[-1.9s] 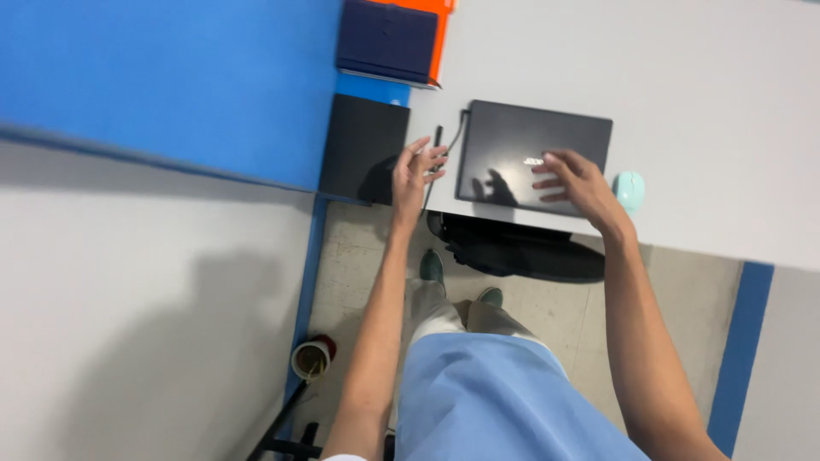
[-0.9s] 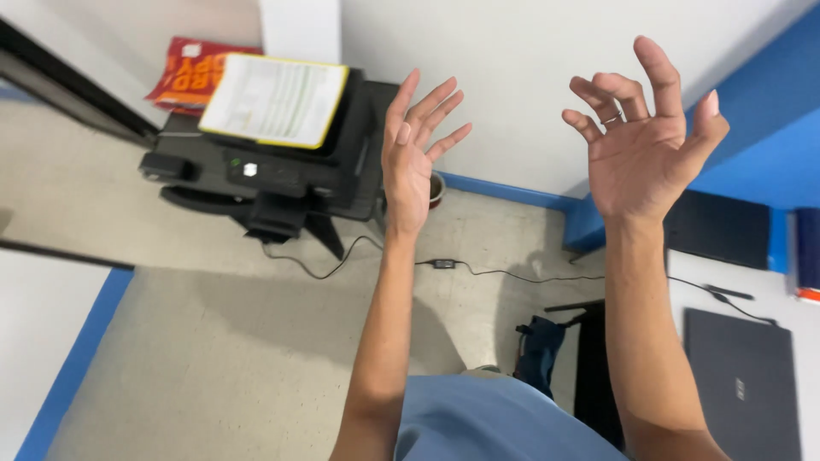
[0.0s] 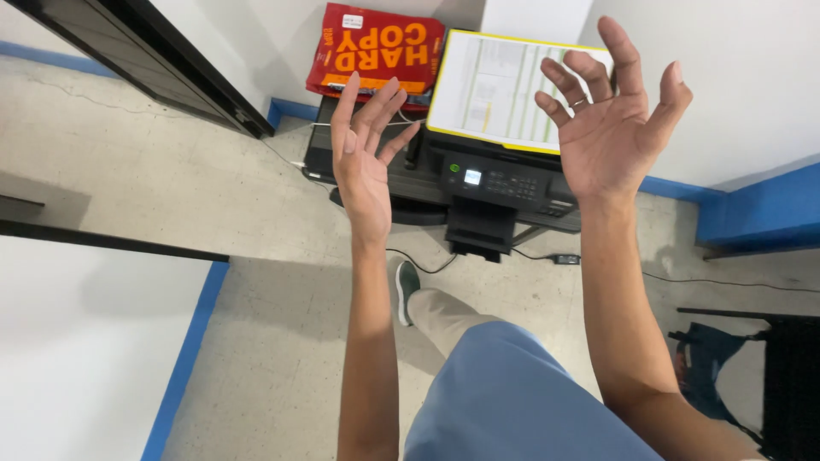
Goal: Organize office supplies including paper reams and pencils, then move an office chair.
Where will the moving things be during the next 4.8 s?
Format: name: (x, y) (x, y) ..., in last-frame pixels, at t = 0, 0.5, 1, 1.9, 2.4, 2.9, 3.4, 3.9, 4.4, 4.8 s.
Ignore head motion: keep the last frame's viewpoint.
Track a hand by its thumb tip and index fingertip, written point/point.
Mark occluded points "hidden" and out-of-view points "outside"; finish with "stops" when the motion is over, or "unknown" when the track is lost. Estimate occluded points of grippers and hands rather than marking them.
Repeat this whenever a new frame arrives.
left hand: (359, 148)/(356, 82) (228, 36)/(248, 4) outside outside outside outside outside outside outside outside
right hand: (677, 88)/(602, 37) outside outside outside outside outside outside outside outside outside

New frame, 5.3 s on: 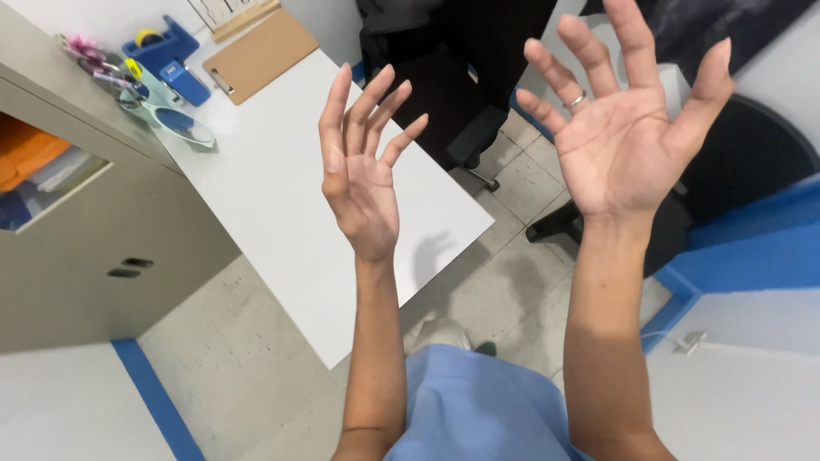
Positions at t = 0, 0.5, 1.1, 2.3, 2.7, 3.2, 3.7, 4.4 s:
dark padded office chair with armrests: (459, 83) (459, 83) (480, 46) (460, 76) (444, 84) (445, 81) (447, 86) (416, 82)
left hand: (338, 167)/(343, 82) outside (421, 117)/(421, 137) (481, 142)/(488, 186) (475, 152)/(472, 197) (471, 154)/(470, 199) (448, 128)/(438, 159) outside
right hand: (720, 93)/(607, 29) outside outside outside outside outside outside outside

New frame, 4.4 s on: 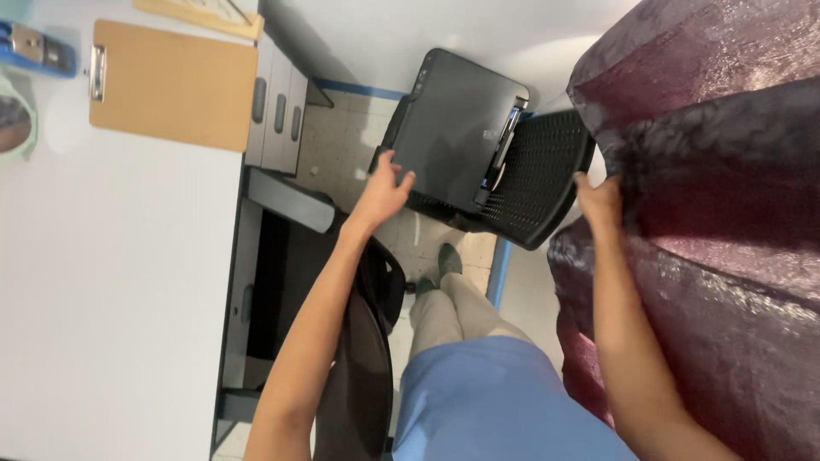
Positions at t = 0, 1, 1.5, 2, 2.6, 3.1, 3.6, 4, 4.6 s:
dark padded office chair with armrests: (327, 314) (327, 314) (327, 314) (327, 314) (311, 276) (330, 301) (346, 320) (348, 313) (329, 289)
black mesh-back chair: (532, 179) (542, 160) (550, 157) (549, 159) (549, 162) (546, 163) (544, 162) (545, 164) (538, 181)
dark grey flat-lid printer: (457, 131) (462, 125) (468, 124) (472, 126) (465, 129) (465, 145) (465, 145) (465, 145) (448, 167)
left hand: (406, 173)/(387, 151) (421, 158)/(390, 139) (422, 159)/(397, 138) (412, 173)/(400, 153) (380, 252)/(371, 232) (396, 273)/(390, 275) (409, 289)/(403, 293) (418, 264)/(414, 266) (392, 170)/(376, 171)
right hand: (578, 172)/(612, 175) (571, 159)/(604, 151) (577, 154)/(605, 147) (578, 148)/(608, 140) (576, 154)/(612, 151) (574, 153)/(605, 150) (575, 153)/(609, 147) (579, 153)/(611, 148) (581, 153)/(616, 148)

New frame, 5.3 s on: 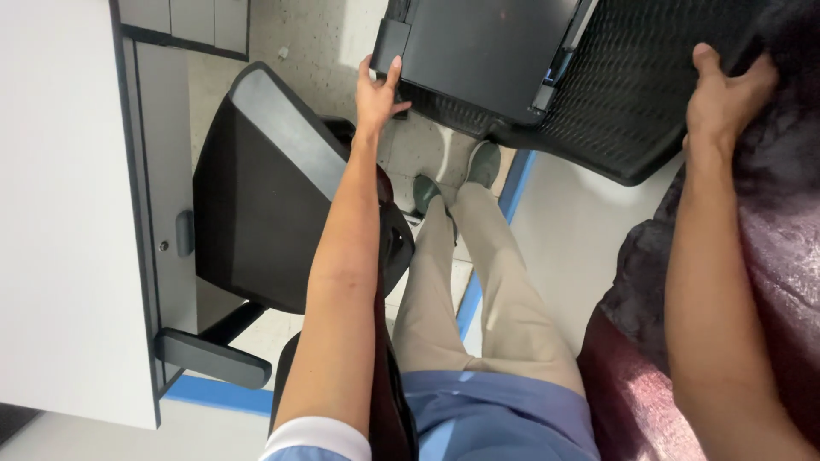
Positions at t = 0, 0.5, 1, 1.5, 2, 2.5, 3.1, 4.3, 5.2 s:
dark padded office chair with armrests: (284, 230) (284, 230) (284, 230) (284, 230) (284, 230) (304, 294) (347, 287) (390, 334) (399, 368)
black mesh-back chair: (621, 90) (619, 89) (623, 90) (618, 84) (629, 60) (622, 63) stops
dark grey flat-lid printer: (484, 49) (479, 50) (484, 36) (484, 33) (488, 13) (475, 14) stops
left hand: (399, 59)/(373, 52) (398, 72)/(365, 58) (393, 80)/(364, 68) (393, 80)/(364, 68) (394, 76)/(365, 69) (346, 203)/(321, 175) outside outside outside

